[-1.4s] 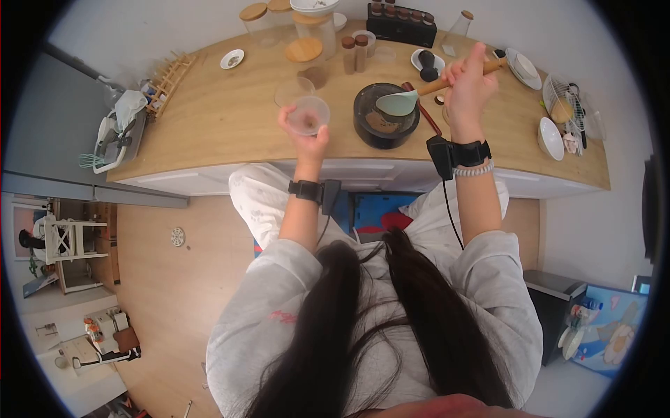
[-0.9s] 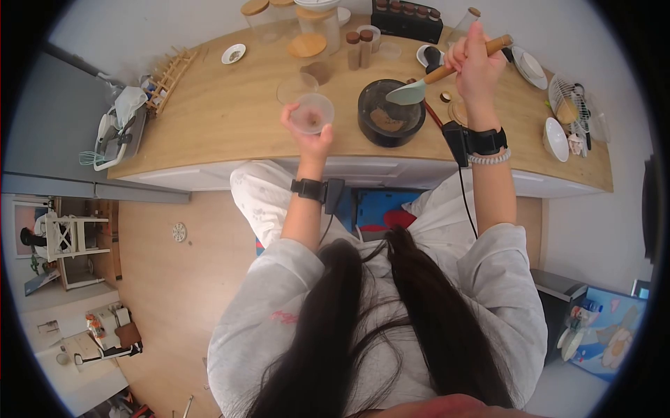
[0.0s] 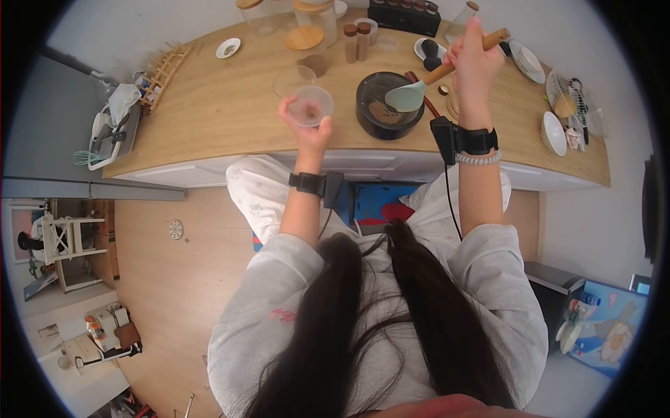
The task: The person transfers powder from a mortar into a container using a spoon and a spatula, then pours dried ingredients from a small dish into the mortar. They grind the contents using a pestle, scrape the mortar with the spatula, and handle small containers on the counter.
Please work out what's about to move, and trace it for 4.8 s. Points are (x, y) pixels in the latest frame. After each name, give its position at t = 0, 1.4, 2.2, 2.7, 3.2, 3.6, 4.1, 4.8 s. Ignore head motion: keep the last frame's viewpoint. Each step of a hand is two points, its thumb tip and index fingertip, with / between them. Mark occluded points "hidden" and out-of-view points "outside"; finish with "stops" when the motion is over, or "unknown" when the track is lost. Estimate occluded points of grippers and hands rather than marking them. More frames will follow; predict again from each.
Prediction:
mint silicone spoon with wooden handle: (435, 75) (437, 78) (435, 87) (437, 92) (441, 94) (443, 74) (439, 78) (440, 84)
right hand: (474, 21)/(465, 46) (489, 33)/(473, 56) (486, 42)/(472, 61) (498, 55)/(472, 70) (508, 65)/(482, 82) (509, 45)/(489, 63) (506, 56)/(489, 78) (506, 63)/(492, 82)

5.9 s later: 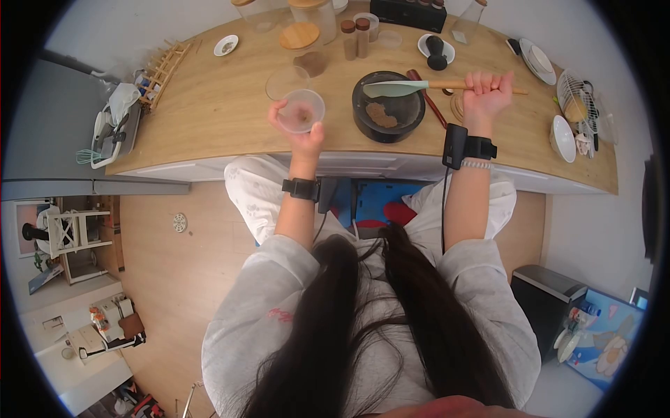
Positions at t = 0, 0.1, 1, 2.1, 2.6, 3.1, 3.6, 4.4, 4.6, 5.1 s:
mint silicone spoon with wooden handle: (441, 85) (439, 83) (427, 66) (401, 52) (391, 52) (411, 55) (433, 47) (457, 105) (450, 105) (439, 100)
right hand: (514, 74)/(496, 88) (511, 69)/(495, 84) (483, 29)/(477, 49) outside/(431, 15) outside/(415, 11) outside/(450, 15) outside/(485, 22) (542, 128)/(504, 135) (531, 131)/(494, 134) (515, 121)/(486, 127)

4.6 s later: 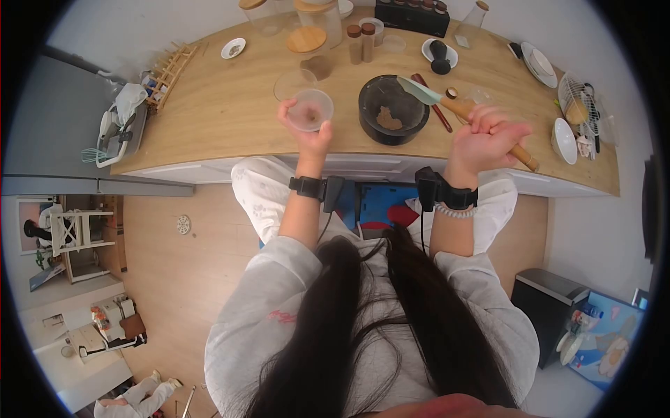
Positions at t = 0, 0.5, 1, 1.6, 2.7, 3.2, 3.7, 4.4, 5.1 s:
mint silicone spoon with wooden handle: (453, 107) (442, 103) (434, 87) (409, 63) (403, 60) (400, 59) (397, 59) (398, 60) (412, 65)
right hand: (531, 131)/(495, 135) (515, 122)/(488, 128) (497, 77)/(481, 96) outside/(433, 19) outside/(418, 7) outside/(409, 5) outside/(401, 6) outside/(400, 7) outside/(429, 10)

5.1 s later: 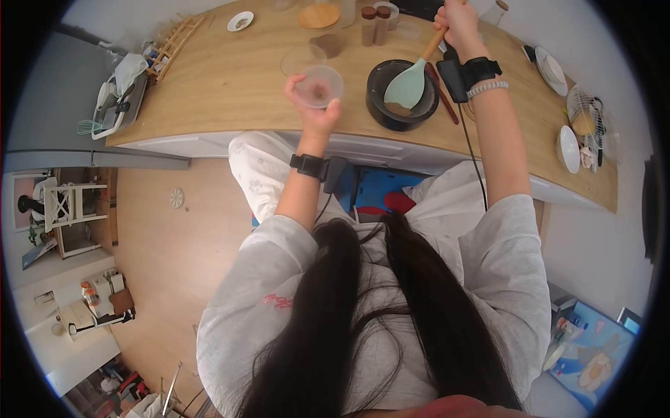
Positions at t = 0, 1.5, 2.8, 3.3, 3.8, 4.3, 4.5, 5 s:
small translucent plastic cup: (318, 88) (318, 87) (319, 88) (319, 87) (320, 86) (348, 89) stops
mint silicone spoon with wooden handle: (427, 53) (430, 54) (434, 58) (435, 60) (440, 61) (457, 60) (462, 55) (426, 28)
left hand: (339, 100)/(300, 75) (340, 99)/(299, 75) (339, 100)/(300, 75) (340, 99)/(300, 76) (341, 100)/(302, 75) (366, 105)/(331, 73) (370, 104)/(339, 71) (370, 104)/(338, 71)
right hand: outside/(451, 2) outside/(447, 10) (462, 5)/(458, 17) (459, 11)/(455, 23) (469, 19)/(461, 27) (492, 28)/(479, 36) (497, 28)/(485, 34) outside/(463, 1)

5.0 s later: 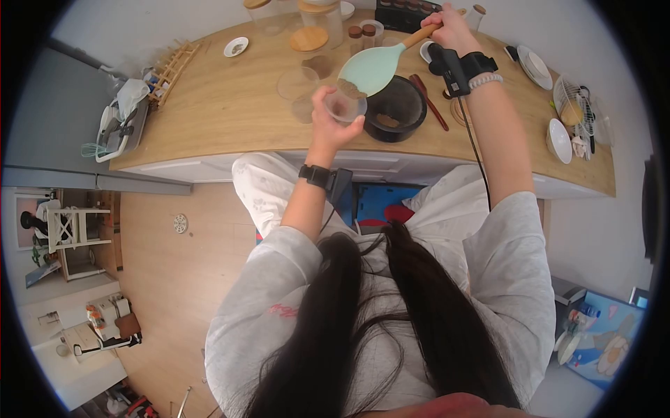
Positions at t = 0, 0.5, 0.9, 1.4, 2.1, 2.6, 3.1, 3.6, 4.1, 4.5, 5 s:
mint silicone spoon with wooden handle: (409, 42) (399, 47) (403, 44) (401, 41) (430, 40) (429, 57) (422, 66) (415, 71) (416, 70) (414, 70) (416, 63)
right hand: (447, 6)/(440, 11) (443, 5)/(438, 16) outside/(443, 13) outside/(454, 3) (525, 2)/(510, 21) outside/(470, 21) (463, 1)/(459, 28) (449, 3)/(446, 33) (455, 5)/(454, 33) (452, 5)/(449, 32) (459, 0)/(453, 25)

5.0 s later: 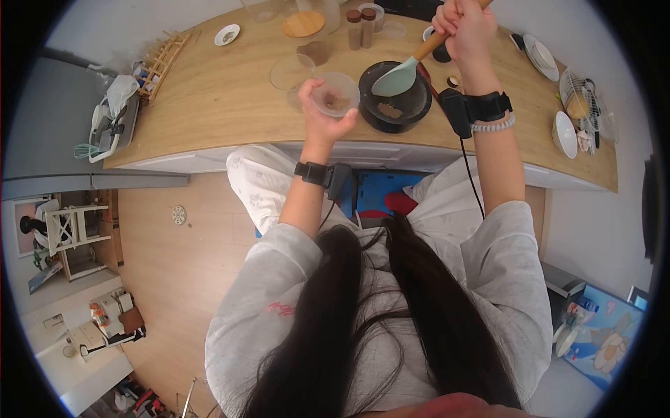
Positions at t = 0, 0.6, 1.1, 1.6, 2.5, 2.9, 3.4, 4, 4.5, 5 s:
mint silicone spoon with wooden handle: (423, 51) (418, 47) (407, 48) (402, 49) (396, 48) (393, 47) (387, 48) (397, 49) stops
right hand: outside/(465, 11) outside outside outside outside outside outside outside outside/(395, 2) outside

